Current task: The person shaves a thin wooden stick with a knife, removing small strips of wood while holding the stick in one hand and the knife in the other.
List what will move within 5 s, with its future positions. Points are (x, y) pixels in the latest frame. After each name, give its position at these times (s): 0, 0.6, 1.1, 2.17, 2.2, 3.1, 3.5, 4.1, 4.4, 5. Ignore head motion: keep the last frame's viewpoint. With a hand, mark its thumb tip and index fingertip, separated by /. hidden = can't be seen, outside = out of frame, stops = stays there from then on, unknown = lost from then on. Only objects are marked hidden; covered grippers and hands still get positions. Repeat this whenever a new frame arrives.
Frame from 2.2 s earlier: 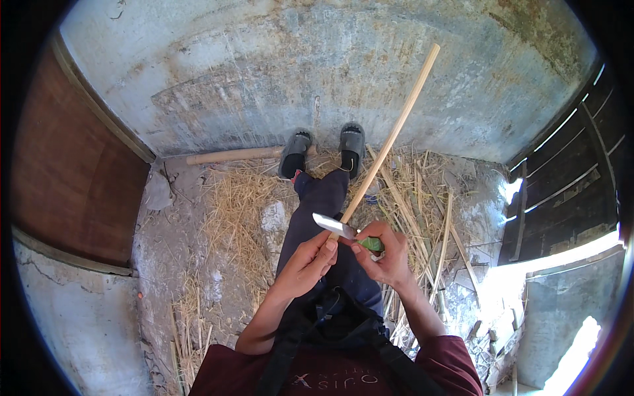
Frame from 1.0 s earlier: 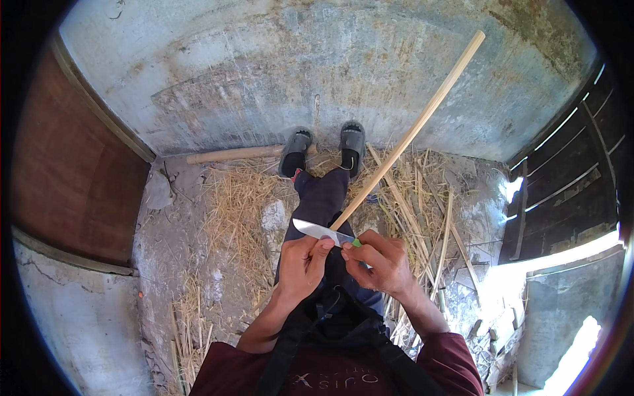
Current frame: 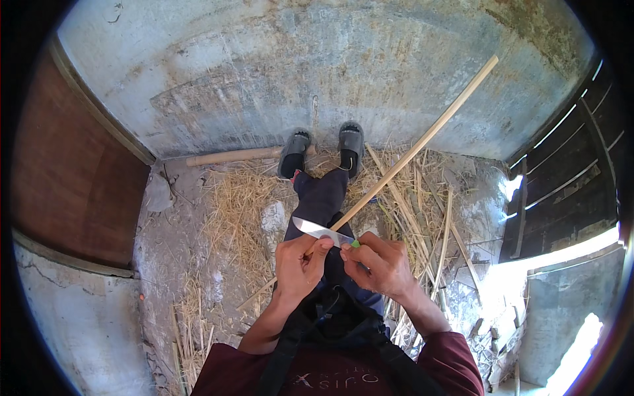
long thin wooden stick: (376, 188) (376, 186) (384, 190) (377, 193) (378, 194) (362, 198) (359, 186) (362, 187) (364, 187) (352, 200)
green-handled knife: (331, 235) (332, 236) (332, 237) (334, 235) (333, 235) (389, 190) (333, 229) (331, 234) (335, 233) (368, 193)
left hand: (331, 238)/(326, 241) (330, 242)/(335, 241) (334, 242)/(325, 251) (330, 245)/(331, 243) (331, 246)/(330, 244) (327, 253)/(329, 250) (326, 248)/(335, 248) (331, 251)/(335, 252) (331, 251)/(335, 251) (320, 259)/(327, 260)
right hand: (347, 252)/(352, 254) (345, 254)/(352, 255) (347, 259)/(349, 252) (351, 254)/(352, 249) (351, 254)/(351, 250) (388, 210)/(392, 211) (350, 247)/(351, 246) (356, 250)/(348, 243) (360, 248)/(352, 242) (387, 212)/(387, 209)

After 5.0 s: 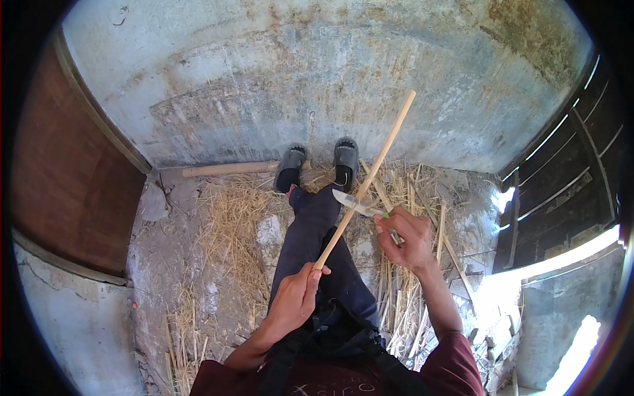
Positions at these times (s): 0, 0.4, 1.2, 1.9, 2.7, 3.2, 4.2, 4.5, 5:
long thin wooden stick: (349, 215) (358, 220) (351, 220) (342, 219) (339, 209) (351, 209) (361, 203) (363, 203) (355, 201)
green-handled knife: (364, 208) (357, 211) (411, 163) (457, 141) (395, 203) (358, 221) (332, 241) (334, 238) (324, 238)
left hand: (318, 271)/(325, 272) (323, 276)/(323, 272) (312, 279)/(308, 280) (299, 284)/(296, 286) (310, 262)/(314, 266) (323, 263)/(328, 270) (328, 257)/(338, 262) (334, 260)/(340, 262) (331, 258)/(326, 259)
right hand: (382, 226)/(382, 224) (376, 230)/(373, 224) (420, 181)/(421, 184) (457, 153)/(459, 154) (396, 218)/(405, 210) (363, 238)/(372, 226) (343, 256)/(350, 252) (346, 255)/(352, 250) (345, 256)/(340, 249)

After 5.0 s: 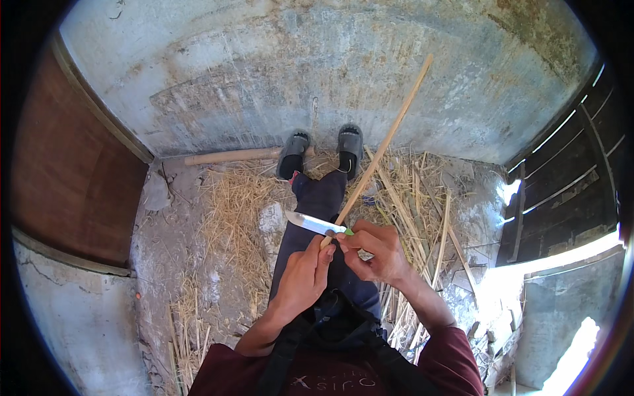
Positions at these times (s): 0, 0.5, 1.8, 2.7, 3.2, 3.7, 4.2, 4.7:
long thin wooden stick: (359, 189) (357, 190) (329, 220) (264, 211) (305, 238) (273, 173) (329, 257) (347, 214)
green-handled knife: (326, 227) (352, 194) (455, 167) (438, 205) (371, 194) (399, 178) (384, 187) (362, 222)
left hand: (333, 248)/(328, 248) (328, 251)/(320, 256) (304, 259)/(297, 264) (296, 209)/(283, 204) (313, 243)/(300, 232) (332, 271)/(329, 263) (327, 271)/(315, 264) (327, 241)/(326, 247)
right hand: (348, 246)/(342, 239) (371, 221)/(369, 217) (448, 165)/(453, 163) (429, 205)/(430, 203) (384, 204)/(386, 193) (392, 188)/(394, 184) (398, 201)/(397, 190) (370, 225)/(373, 213)

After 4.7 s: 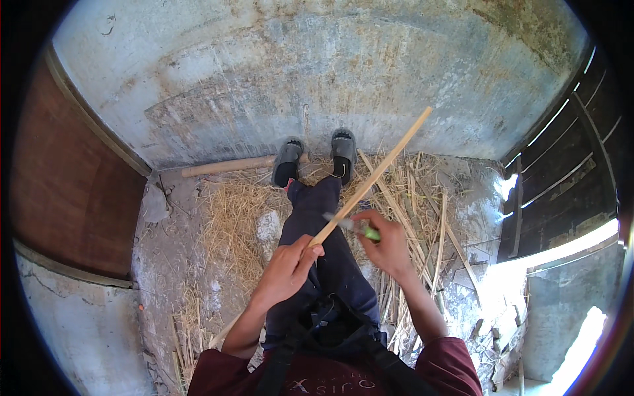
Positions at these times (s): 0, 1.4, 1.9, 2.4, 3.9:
long thin wooden stick: (337, 219) (360, 211) (360, 207) (339, 222) (356, 200)
green-handled knife: (354, 226) (352, 219) (377, 186) (410, 156) (414, 232)
left hand: (319, 246)/(318, 252) (327, 267)/(317, 267) (324, 271)/(314, 271) (308, 278)/(299, 279) (314, 251)/(318, 265)
right hand: (362, 228)/(364, 217) (362, 216)/(359, 204) (375, 189)/(377, 178) (410, 155)/(411, 157) (409, 233)/(416, 230)

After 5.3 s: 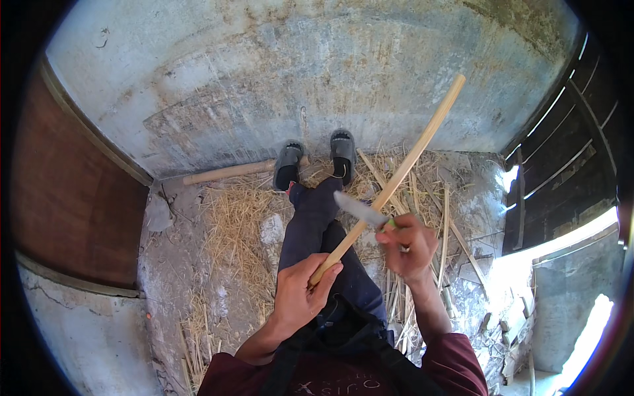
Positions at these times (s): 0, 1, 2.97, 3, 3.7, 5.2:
long thin wooden stick: (371, 213) (365, 207) (332, 202) (333, 199) (354, 193) (359, 200)
green-handled knife: (369, 213) (376, 192) hidden hidden (326, 230) (334, 234)
left hand: (338, 264)/(335, 260) (322, 276)/(317, 273) (305, 254)/(310, 254) (307, 251)/(312, 252) (322, 248)/(328, 256) (327, 258)/(322, 263)
right hand: (373, 231)/(391, 234) (384, 208)/(402, 212) (406, 201)/(414, 197) (402, 201)/(410, 197) (336, 248)/(350, 241) (342, 247)/(359, 244)

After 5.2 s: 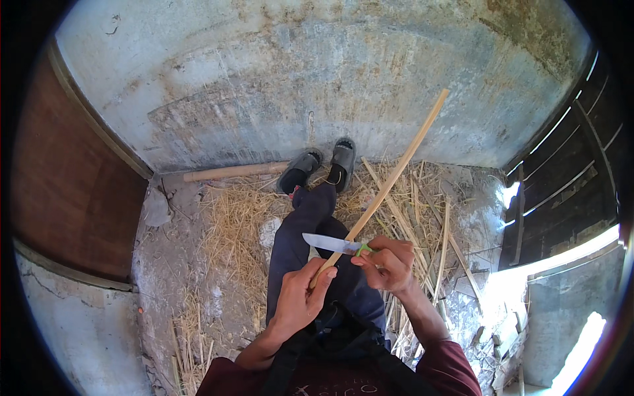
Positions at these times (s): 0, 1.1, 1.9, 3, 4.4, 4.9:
long thin wooden stick: (369, 213) (365, 236) (326, 248) (361, 231) (371, 221) (375, 222)
green-handled knife: (342, 246) (393, 195) (420, 214) (427, 178) (380, 217) (404, 201)
left hand: (334, 269)/(327, 274) (321, 291)/(316, 297) (308, 277)/(301, 271) (321, 269)/(328, 275) (324, 280)/(327, 271) (322, 287)/(324, 273)
right hand: (349, 259)/(366, 258) (401, 209)/(415, 215) (416, 215)/(426, 209) (405, 195)/(403, 181) (382, 233)/(398, 240) (408, 214)/(421, 222)

